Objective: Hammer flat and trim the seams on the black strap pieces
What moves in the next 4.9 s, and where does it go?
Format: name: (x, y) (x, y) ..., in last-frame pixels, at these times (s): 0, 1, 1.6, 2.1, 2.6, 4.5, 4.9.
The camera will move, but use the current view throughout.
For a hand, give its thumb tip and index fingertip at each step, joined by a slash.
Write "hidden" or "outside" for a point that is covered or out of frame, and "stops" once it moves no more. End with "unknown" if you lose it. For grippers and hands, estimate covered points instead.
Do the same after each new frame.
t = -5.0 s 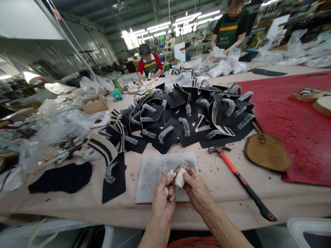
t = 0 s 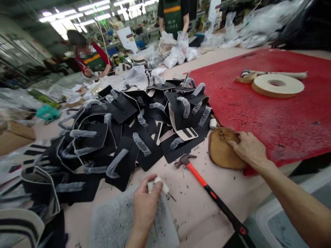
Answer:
thick white-wrapped punch: (162, 186) (231, 159) (234, 132) (237, 131) (235, 138) (159, 201) (149, 197)
thin white-wrapped punch: (151, 187) (194, 143) (202, 143) stops
tan leather piece with buckle: (227, 147) (227, 147) (227, 147) (227, 147) (226, 148) (227, 167) (225, 171)
left hand: (160, 180)/(156, 177) (207, 141)/(202, 141) (204, 146)/(204, 140) (187, 185)/(184, 176) (218, 151)/(209, 147) (158, 209)/(162, 199) (150, 200)/(154, 193)
right hand: (231, 140)/(238, 136) (233, 168)/(230, 164) (230, 137)/(237, 134) (230, 136)/(239, 136) (231, 143)/(239, 139) (235, 176)/(241, 177) (243, 173)/(243, 174)

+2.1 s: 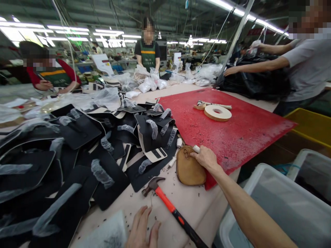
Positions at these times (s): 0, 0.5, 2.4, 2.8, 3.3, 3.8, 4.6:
thick white-wrapped punch: (197, 149) (196, 155) outside outside outside outside (93, 232)
tan leather piece with buckle: (190, 167) (190, 166) (193, 185) (190, 189) (142, 239) outside outside
left hand: (153, 219)/(152, 207) (184, 170)/(176, 167) outside outside/(111, 245) outside outside/(76, 243) (94, 233)/(101, 226)
right hand: (192, 153)/(199, 153) (194, 160)/(199, 155) (200, 193)/(205, 194) (204, 189)/(204, 189) (147, 217)/(153, 197) outside (130, 246)/(135, 246)

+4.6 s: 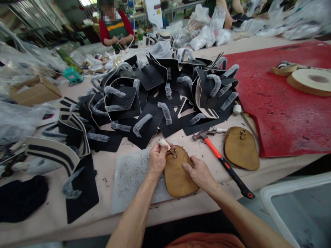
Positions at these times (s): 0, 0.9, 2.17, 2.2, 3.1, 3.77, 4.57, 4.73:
red and black claw hammer: (222, 161) (222, 161) (217, 161) (215, 166) (219, 153) (212, 154) (213, 159) (213, 159)
thick white-wrapped punch: (164, 144) (170, 147) (174, 150) (173, 150) (173, 151) (173, 150) (128, 171) (143, 165)
left hand: (167, 144)/(168, 144) (175, 150)/(175, 148) (176, 155)/(178, 151) (176, 154)/(178, 152) (175, 155)/(176, 154) (175, 155)/(175, 153) (138, 172)/(136, 165) unknown
right hand: (185, 164)/(188, 166) (188, 162)/(189, 161) (217, 168)/(222, 173) (215, 169)/(220, 174) (215, 155)/(218, 165) (200, 153)/(201, 148) unknown

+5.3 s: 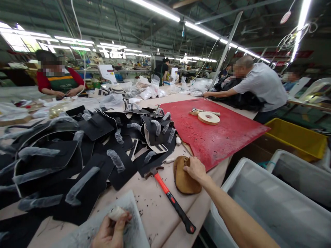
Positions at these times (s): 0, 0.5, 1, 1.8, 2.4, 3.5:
thick white-wrapped punch: (118, 214) (117, 218) (115, 219) (72, 229) (113, 204) (123, 205)
tan leather piece with buckle: (186, 176) (186, 175) (186, 176) outside (126, 241) outside
left hand: (123, 215)/(121, 214) (124, 218)/(122, 217) (122, 219)/(121, 217) (80, 227)/(83, 223) (117, 205)/(119, 202) (125, 212)/(128, 207)
right hand: (186, 167)/(190, 162) (185, 166)/(189, 161) (187, 162)/(191, 161) (138, 202)/(138, 206) (135, 203)/(138, 206) (160, 192)/(162, 197)

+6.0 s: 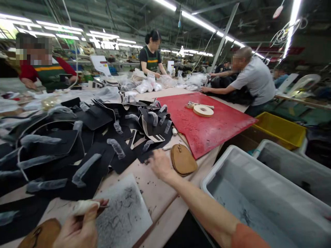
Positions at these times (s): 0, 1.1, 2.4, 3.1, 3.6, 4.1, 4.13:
red and black claw hammer: (151, 161) (166, 175) (166, 175) (168, 175) (157, 161) (147, 171) (147, 180)
thick white-wrapped punch: (86, 207) (102, 201) (115, 182) (124, 181) stops
tan leather piece with buckle: (184, 159) (181, 160) (137, 206) stops
left hand: (97, 201)/(97, 202) (111, 197)/(110, 198) (119, 181)/(120, 180) (127, 185)/(128, 181) unknown
right hand: (151, 161)/(153, 156) (180, 148)/(183, 148) (135, 181)/(136, 182) (163, 173)/(164, 171) (150, 166)/(154, 172) (141, 170)/(146, 173) (142, 172)/(147, 176)

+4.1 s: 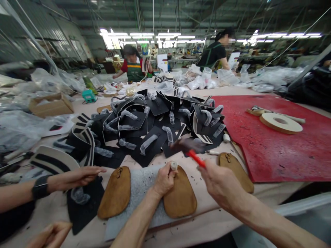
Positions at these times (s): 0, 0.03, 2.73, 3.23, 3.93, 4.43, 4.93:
red and black claw hammer: (207, 168) (203, 176) (210, 181) stops
thick white-wrapped punch: (174, 167) (174, 166) hidden hidden (153, 168) (169, 165) (171, 165)
tan leather piece with buckle: (236, 171) (236, 171) (230, 173) (231, 172) (186, 195) stops
right hand: (204, 164)/(206, 170) (203, 167)/(206, 172) (240, 161)/(238, 161) (242, 157)/(239, 159) (193, 166)/(192, 168) (183, 178)/(184, 176) (183, 177)/(185, 177)

